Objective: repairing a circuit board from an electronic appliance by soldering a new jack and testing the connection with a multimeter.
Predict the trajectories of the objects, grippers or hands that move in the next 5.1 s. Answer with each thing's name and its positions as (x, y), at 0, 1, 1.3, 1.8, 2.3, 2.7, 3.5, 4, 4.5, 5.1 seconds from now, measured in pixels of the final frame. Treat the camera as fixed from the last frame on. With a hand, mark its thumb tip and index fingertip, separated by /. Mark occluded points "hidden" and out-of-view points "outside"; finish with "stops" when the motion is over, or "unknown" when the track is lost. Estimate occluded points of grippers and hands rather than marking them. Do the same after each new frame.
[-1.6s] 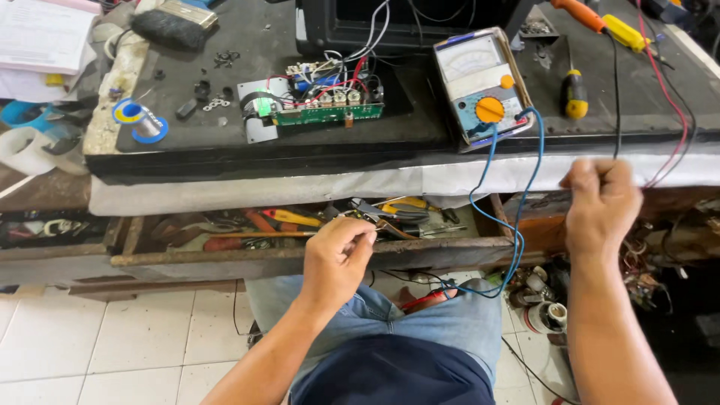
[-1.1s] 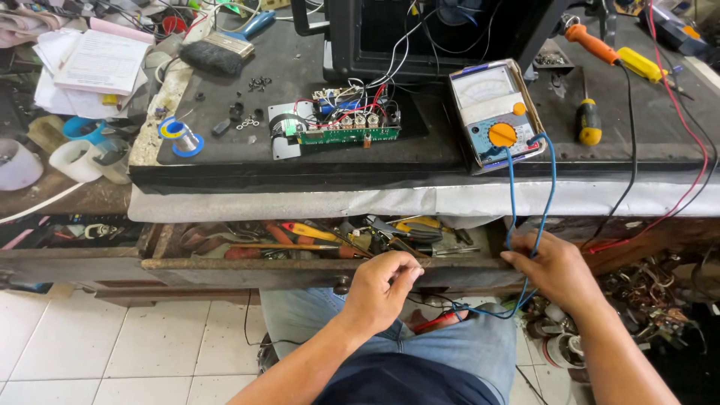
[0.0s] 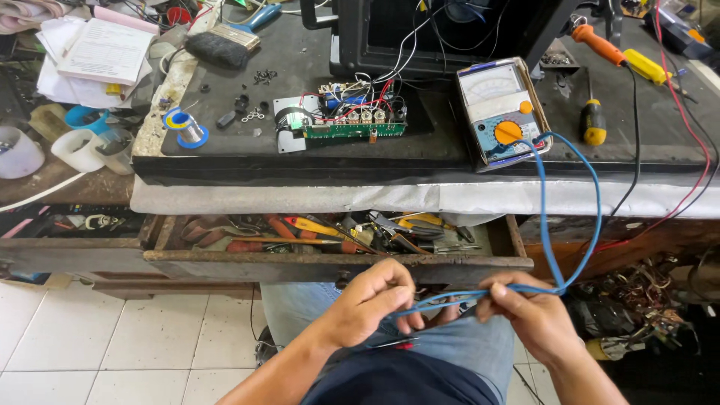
red multimeter probe: (404, 345) (411, 328) (413, 313) (415, 282) (410, 253) (385, 223) (369, 260) (417, 234) (413, 237) (405, 237)
black multimeter probe: (394, 342) (480, 342) (509, 342) (500, 263) (468, 229) (450, 293) (403, 259) (457, 255) (453, 257) (440, 253)
small jack on thin black cable: (413, 291) (342, 198) (346, 194) (374, 233) (367, 228) (346, 214) (364, 226) (363, 237) stops
left hand: (410, 292)/(408, 298) (345, 204)/(346, 208) (349, 199)/(349, 204) (370, 236)/(371, 243) (365, 232)/(368, 233) (340, 219)/(345, 222) (362, 228)/(364, 230) (359, 238)/(365, 239) (368, 242)/(375, 240) (366, 241)/(369, 239)
right hand: (494, 289)/(481, 286) (421, 325)/(424, 323) (513, 360)/(512, 364) (503, 276)/(485, 272) (461, 248)/(457, 229) (473, 260)/(436, 296) (393, 267)/(391, 253) (428, 261)/(441, 249) (428, 268)/(439, 254) (419, 262)/(425, 251)

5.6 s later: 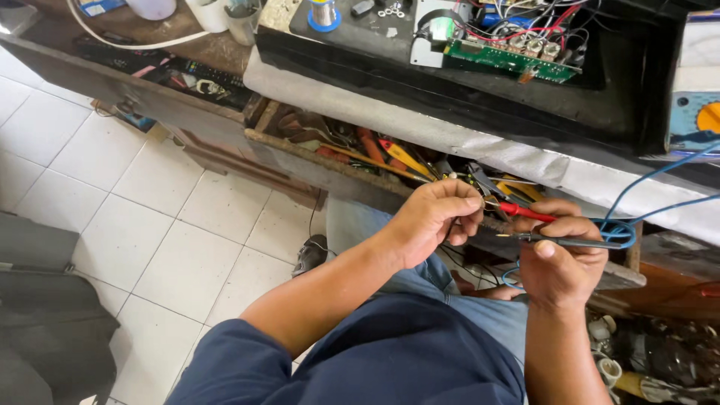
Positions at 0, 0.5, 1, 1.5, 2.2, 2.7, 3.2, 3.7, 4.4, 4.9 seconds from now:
red multimeter probe: (526, 213) (528, 212) (523, 211) (520, 185) (538, 186) (533, 193) (533, 191) (531, 184) (513, 179) (485, 196)
black multimeter probe: (565, 240) (574, 241) (565, 236) (584, 226) (567, 233) (567, 240) (571, 243) (567, 236) (549, 216) (550, 222)
small jack on thin black cable: (481, 200) (486, 207) (485, 206) (462, 179) (479, 182) (481, 185) (482, 184) (476, 180) (466, 182) (467, 183)
left hand: (480, 204)/(474, 208) (484, 210)/(484, 208) (487, 207)/(486, 211) (462, 179)/(466, 184) (478, 186)/(480, 189) (477, 193)/(481, 196) (476, 190)/(480, 193) (475, 184)/(477, 188) (475, 185)/(467, 188) (468, 193)/(464, 190)
right hand: (540, 247)/(547, 232) (533, 249)/(539, 238) (531, 244)/(535, 234) (533, 231)/(534, 223) (513, 212)/(523, 218) (511, 216)/(526, 221) (509, 217)/(527, 223) (508, 214)/(527, 219) (497, 196)/(514, 201) (492, 198)/(513, 203)

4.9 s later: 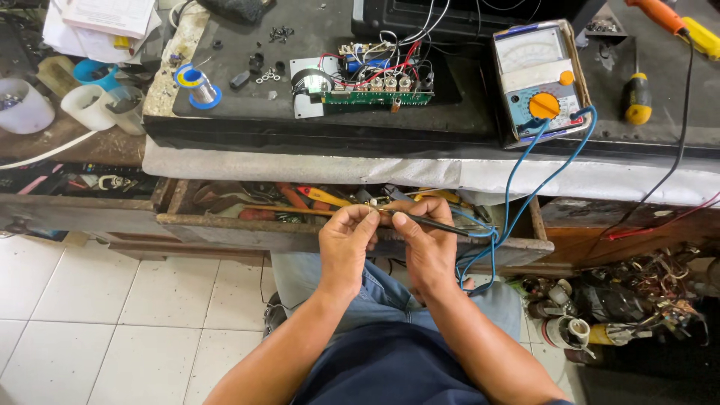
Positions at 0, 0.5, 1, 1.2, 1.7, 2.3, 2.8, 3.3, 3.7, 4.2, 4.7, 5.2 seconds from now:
red multimeter probe: (391, 213) (379, 230) (437, 282) hidden hidden hidden hidden hidden hidden hidden hidden hidden
black multimeter probe: (433, 224) (442, 312) (482, 328) stops
blue spool of solder wire: (198, 87) (198, 87) (214, 92) (204, 84) (327, 116) (390, 109) hidden hidden hidden (391, 160) (407, 194) (405, 180)
orange-handled soldering iron: (647, 4) (647, 4) (647, 4) (647, 4) (647, 4) (647, 4) (647, 4) outside outside (602, 43) (489, 120) (441, 118)
green circuit board with wires: (377, 96) (377, 96) (377, 96) (377, 96) (371, 84) (377, 82) (376, 77) (374, 79) (373, 91) stops
small jack on thin black cable: (375, 205) hidden hidden hidden hidden hidden hidden hidden hidden (368, 121) (385, 151) (392, 159)
left hand: (378, 213)/(375, 212) (143, 113)/(140, 114) (177, 64)/(177, 64) (157, 55)/(159, 57) (306, 69)/(312, 75) (380, 69)/(382, 77) (388, 61)/(386, 63) (395, 64)/(395, 67) (393, 91)/(392, 96) (374, 122)/(374, 130) (391, 153)/(399, 158) (393, 157)/(394, 162)
right hand: (396, 213)/(415, 213) (437, 343)/(456, 331) (533, 188)/(529, 172) (446, 129)/(443, 109) (424, 80)/(429, 80) (426, 91)/(431, 82) outside/(676, 59) outside/(695, 12) (716, 1)/(712, 7) outside (459, 185)/(473, 165) (428, 162)/(435, 156)

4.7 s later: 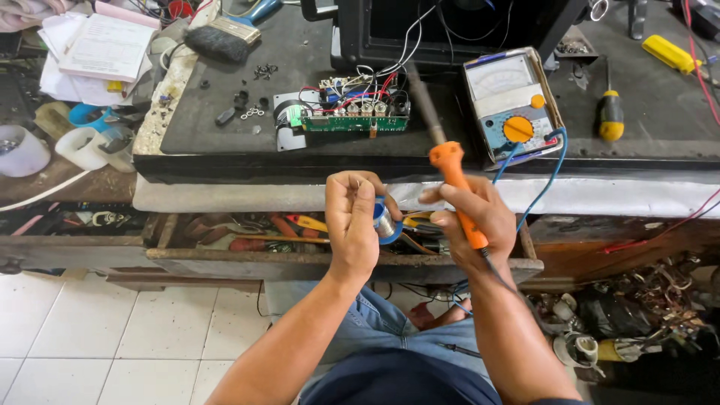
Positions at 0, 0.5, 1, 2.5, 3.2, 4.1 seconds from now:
blue spool of solder wire: (385, 223) (391, 207) (405, 215) (393, 242) stops
orange-handled soldering iron: (447, 158) (416, 153) (419, 152) (426, 197) (479, 252) (460, 258)
small jack on thin black cable: (362, 182) (373, 188) (393, 196) (388, 222) (373, 228) (372, 227)
left hand: (367, 184)/(376, 188) (373, 185)/(376, 191) (392, 197)/(396, 202) (385, 222)/(387, 224) (371, 230)/(372, 234) (372, 228)/(369, 227)
right hand: (436, 212)/(448, 192) (409, 189)/(414, 183) (406, 188)/(411, 186) (421, 245)/(424, 226) (509, 278)/(512, 256) (480, 281)/(484, 261)

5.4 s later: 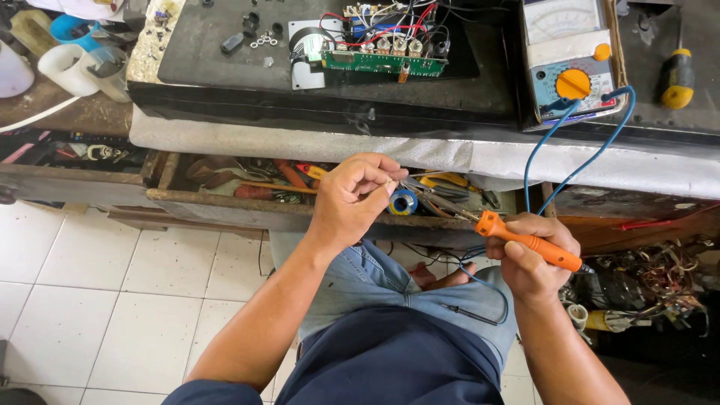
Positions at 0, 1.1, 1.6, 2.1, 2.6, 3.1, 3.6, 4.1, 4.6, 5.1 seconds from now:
orange-handled soldering iron: (491, 225) (491, 224) (534, 205) (508, 120) (512, 125) (491, 129) (488, 121) (473, 118) (468, 121) (473, 118)
small jack on thin black cable: (395, 182) (396, 182) (393, 146) (423, 79) (422, 64) (421, 50) (421, 38) stops
left hand: (394, 185)/(389, 184) (396, 184)/(391, 184) (389, 148)/(390, 157) (424, 76)/(417, 83) (416, 36)/(415, 50) (408, 36)/(409, 43) (414, 33)/(413, 41) (410, 35)/(410, 38) stops
right hand: (509, 250)/(512, 228) (509, 249)/(513, 227) (553, 238)/(559, 216) (510, 167)/(526, 136) (520, 153)/(535, 138) (496, 156)/(513, 144) (494, 147)/(509, 136) (480, 143)/(494, 132) (470, 148)/(486, 136) (483, 144)/(494, 131)

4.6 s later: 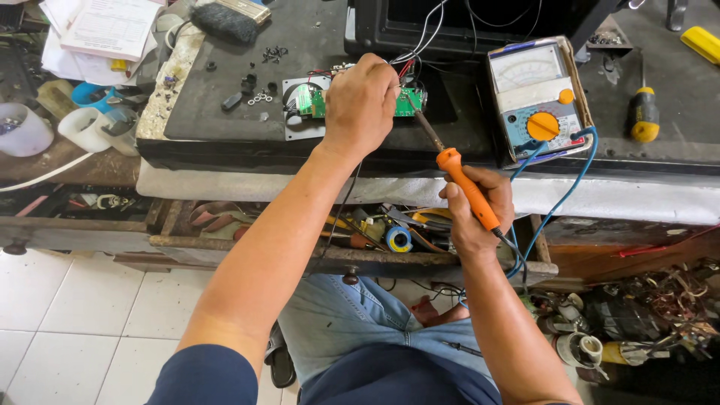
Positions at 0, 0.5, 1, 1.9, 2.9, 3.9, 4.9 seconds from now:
orange-handled soldering iron: (449, 161) (454, 157) (464, 150) (474, 145) (470, 149) (470, 153) (455, 158)
right hand: (453, 186)/(468, 174) (464, 181)/(475, 168) (476, 174)/(484, 155) (493, 165)/(498, 148) (483, 172)/(492, 154) (481, 179)/(492, 160) (458, 183)/(475, 169)

